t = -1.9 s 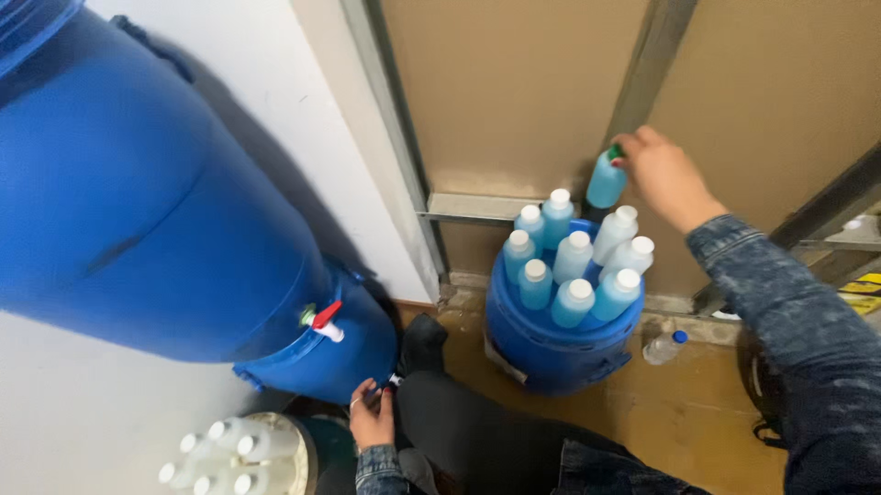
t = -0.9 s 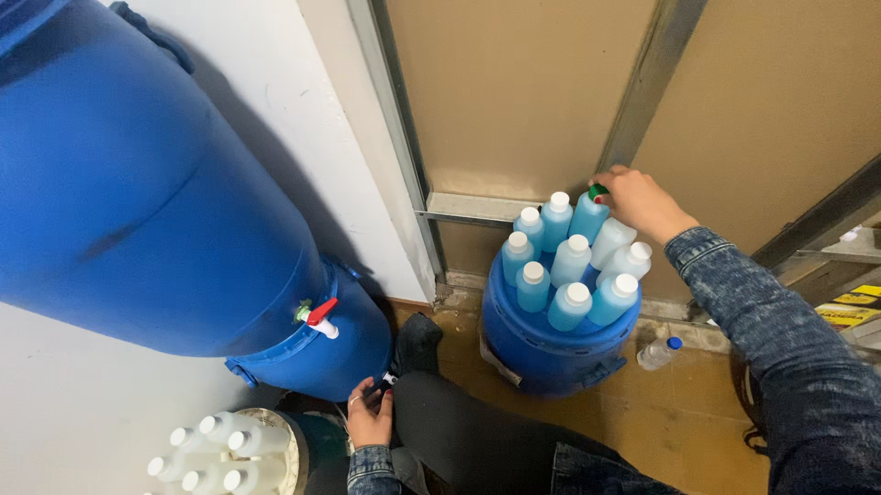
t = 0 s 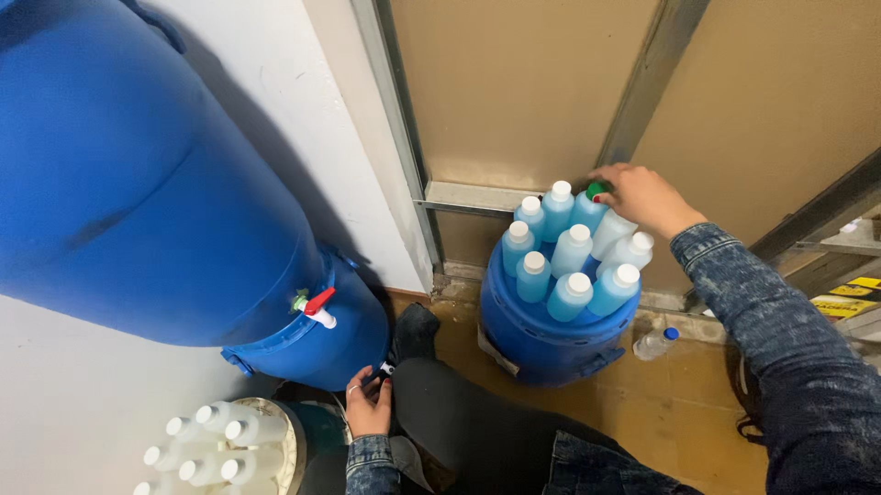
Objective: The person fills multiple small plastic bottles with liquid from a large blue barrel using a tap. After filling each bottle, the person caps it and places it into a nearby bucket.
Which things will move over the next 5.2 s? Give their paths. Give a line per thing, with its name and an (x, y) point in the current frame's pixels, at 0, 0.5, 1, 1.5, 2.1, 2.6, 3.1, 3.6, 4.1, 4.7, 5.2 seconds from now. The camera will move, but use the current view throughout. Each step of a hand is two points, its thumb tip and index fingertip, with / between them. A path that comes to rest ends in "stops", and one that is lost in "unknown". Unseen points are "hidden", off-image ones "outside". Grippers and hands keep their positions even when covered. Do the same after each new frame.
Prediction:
small translucent plastic bottle: (613, 232) (613, 227) (640, 190) (389, 305) (350, 376) (344, 381) (353, 376) (367, 371) (355, 354) (351, 338) (359, 334)
white screw cap: hidden (626, 207) (657, 163) (392, 286) (332, 368) (318, 381) (333, 372) (313, 373) hidden hidden hidden
left hand: (386, 380)/(371, 366) (386, 377)/(372, 365) (385, 376)/(373, 363) (395, 367)/(355, 352) (372, 373)/(334, 365) (367, 369)/(331, 366) (374, 372)/(336, 362) (383, 369)/(348, 356) (371, 363)/(342, 349) (367, 340)/(345, 345) (373, 338)/(353, 344)
right hand: (598, 196)/(589, 178) (613, 217)/(636, 214) (642, 173)/(670, 166) (389, 293)/(403, 276) (337, 372)/(333, 363) (336, 373)/(318, 380) (339, 383)/(332, 367) (322, 370)/(329, 367) (314, 303)/(321, 291) (322, 316)/(334, 299) (319, 320)/(341, 313)

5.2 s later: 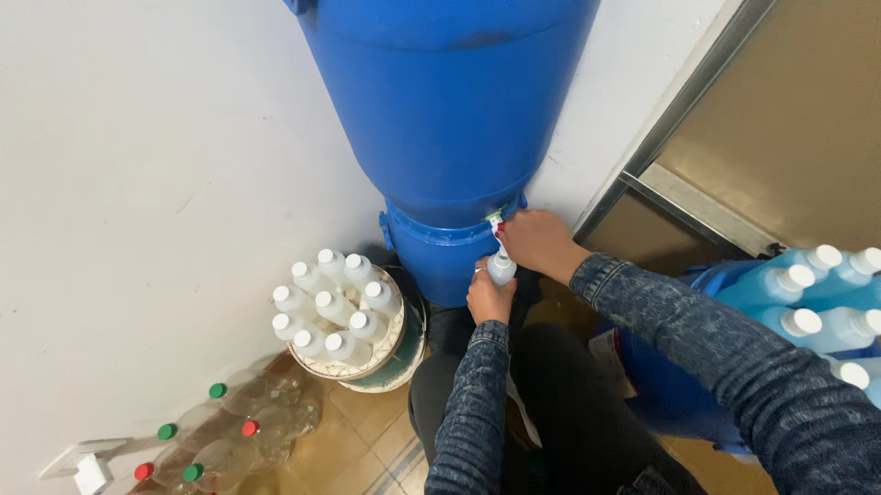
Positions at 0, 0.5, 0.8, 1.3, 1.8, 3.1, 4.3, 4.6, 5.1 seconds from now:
right hand: (498, 239)/(520, 244) (497, 231)/(519, 245) (497, 231)/(519, 247) (499, 236)/(523, 249) (509, 253)/(522, 244) (517, 240)/(524, 242) (518, 244)/(522, 242) stops

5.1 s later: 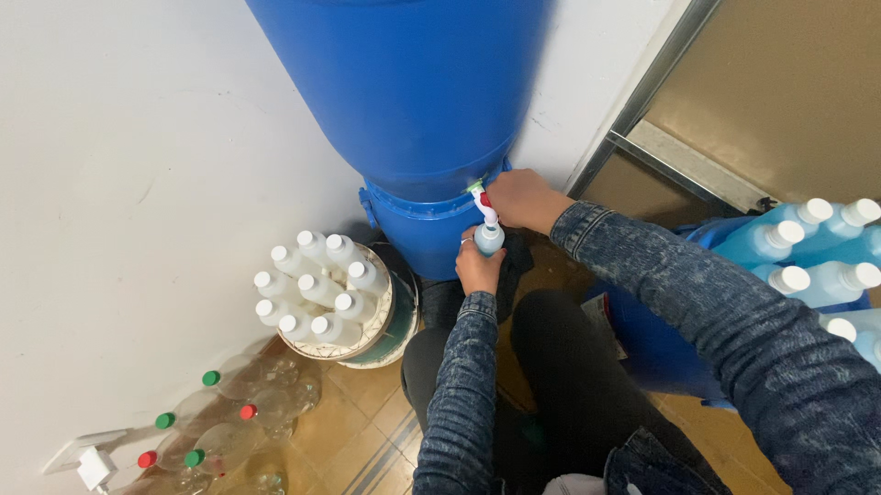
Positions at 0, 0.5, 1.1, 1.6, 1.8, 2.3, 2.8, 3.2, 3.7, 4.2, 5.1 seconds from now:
small translucent plastic bottle: (489, 239) (488, 239) (488, 239) (488, 240) (487, 241) (481, 248) (481, 267) (483, 277) (493, 275) (485, 278) (473, 278)
white screw cap: hidden hidden hidden hidden hidden hidden (522, 264) (493, 281) (500, 269) (491, 269) (476, 269)
red tap handle: (486, 199) (485, 201) (486, 202) (486, 203) (484, 204) (499, 198) (507, 196) stops
left hand: (507, 252)/(478, 235) (507, 249)/(477, 238) (505, 250)/(476, 234) (504, 253)/(476, 232) (506, 252)/(478, 238) (496, 262)/(469, 241) (501, 278)/(472, 252) (501, 286)/(476, 261) (509, 285)/(484, 264) (510, 285)/(477, 274) (490, 287)/(458, 260)
right hand: (503, 213)/(506, 207) (506, 209)/(509, 210) (507, 203)/(510, 209) (498, 193)/(501, 199) (499, 196)/(503, 201) (515, 215)/(517, 179) (516, 270)/(495, 246) (498, 283)/(484, 284) (510, 259)/(503, 266) (505, 279)/(502, 278) (486, 273)/(481, 261)

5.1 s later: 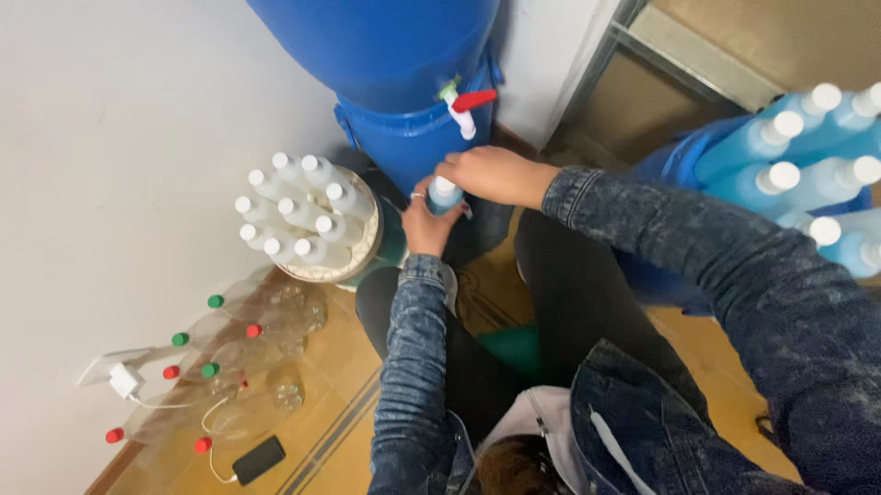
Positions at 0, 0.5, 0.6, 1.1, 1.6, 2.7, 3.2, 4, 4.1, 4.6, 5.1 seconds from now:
small translucent plastic bottle: (445, 195) (451, 192) (447, 189) (439, 183) outside outside outside outside stops
small translucent plastic bottle: (859, 223) (859, 223) (859, 223) (859, 223) (859, 223) (859, 223) (859, 223) (859, 223) (877, 229) outside (767, 105)
white screw cap: (445, 184) (453, 181) (449, 179) (437, 167) outside outside outside stops
left hand: (465, 205)/(432, 178) (472, 199)/(440, 175) (466, 197)/(436, 172) (463, 188)/(410, 152) (403, 201)/(388, 181) (426, 201)/(428, 192) (428, 202)/(430, 193) (433, 201)/(434, 190) (436, 201)/(433, 190) (446, 207)/(440, 192) (463, 209)/(458, 196)
right hand: (455, 188)/(450, 176) (461, 180)/(452, 178) (466, 179)/(454, 170) (441, 186)/(436, 159) outside outside outside outside outside outside (879, 101)/outside

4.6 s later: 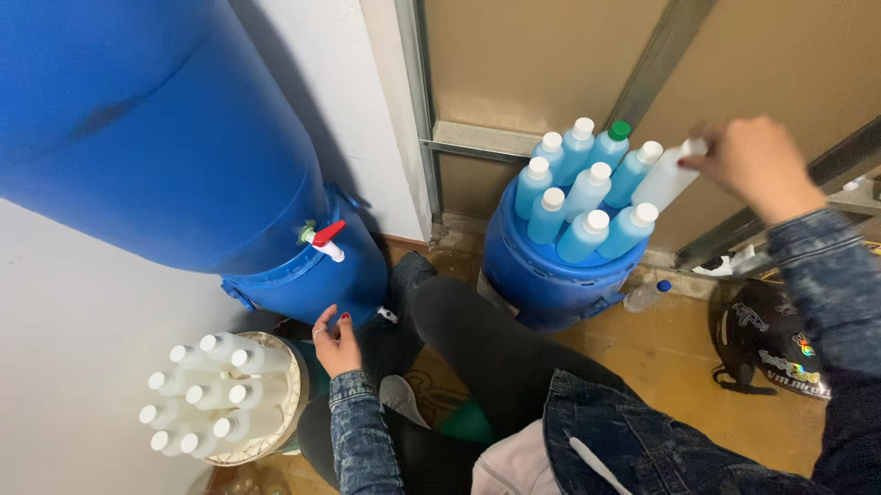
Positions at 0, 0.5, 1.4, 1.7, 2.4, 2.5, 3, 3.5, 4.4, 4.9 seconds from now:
small translucent plastic bottle: (666, 177) (497, 156) (363, 312) (360, 308) (363, 309) (360, 307) (352, 291) (355, 280) stops
white screw cap: (694, 148) (525, 110) (350, 297) (350, 287) (342, 295) hidden hidden hidden hidden hidden
red tap handle: (329, 232) (329, 232) (329, 232) (329, 232) (329, 232) (329, 232) (316, 241) stops
left hand: (343, 316)/(334, 306) (357, 311)/(349, 302) (387, 314)/(348, 297) (382, 314)/(343, 297) (387, 306)/(347, 291) (388, 307)/(345, 291) (371, 297)/(333, 287) (371, 284)/(336, 276) stops
right hand: (679, 163)/(696, 141) (513, 138)/(512, 103) (351, 297)/(338, 288) (345, 297)/(344, 277) (343, 306)/(337, 302) (337, 299)/(322, 304) (318, 253)/(320, 231) (314, 251)/(327, 237) (314, 251)/(334, 250) (313, 252)/(334, 249)

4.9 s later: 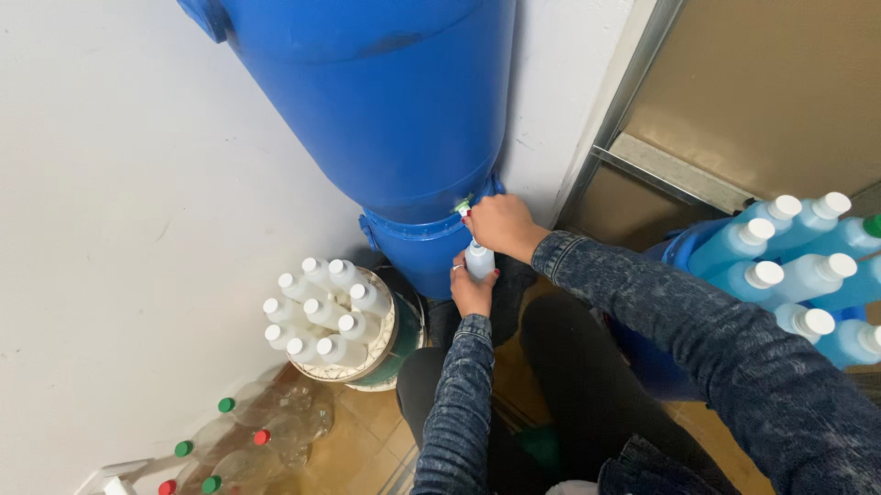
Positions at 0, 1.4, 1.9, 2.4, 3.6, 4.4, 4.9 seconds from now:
right hand: (468, 223)/(486, 227) (470, 217)/(488, 223) (470, 218)/(488, 227) (471, 224)/(490, 226) (493, 230)/(495, 226) stops

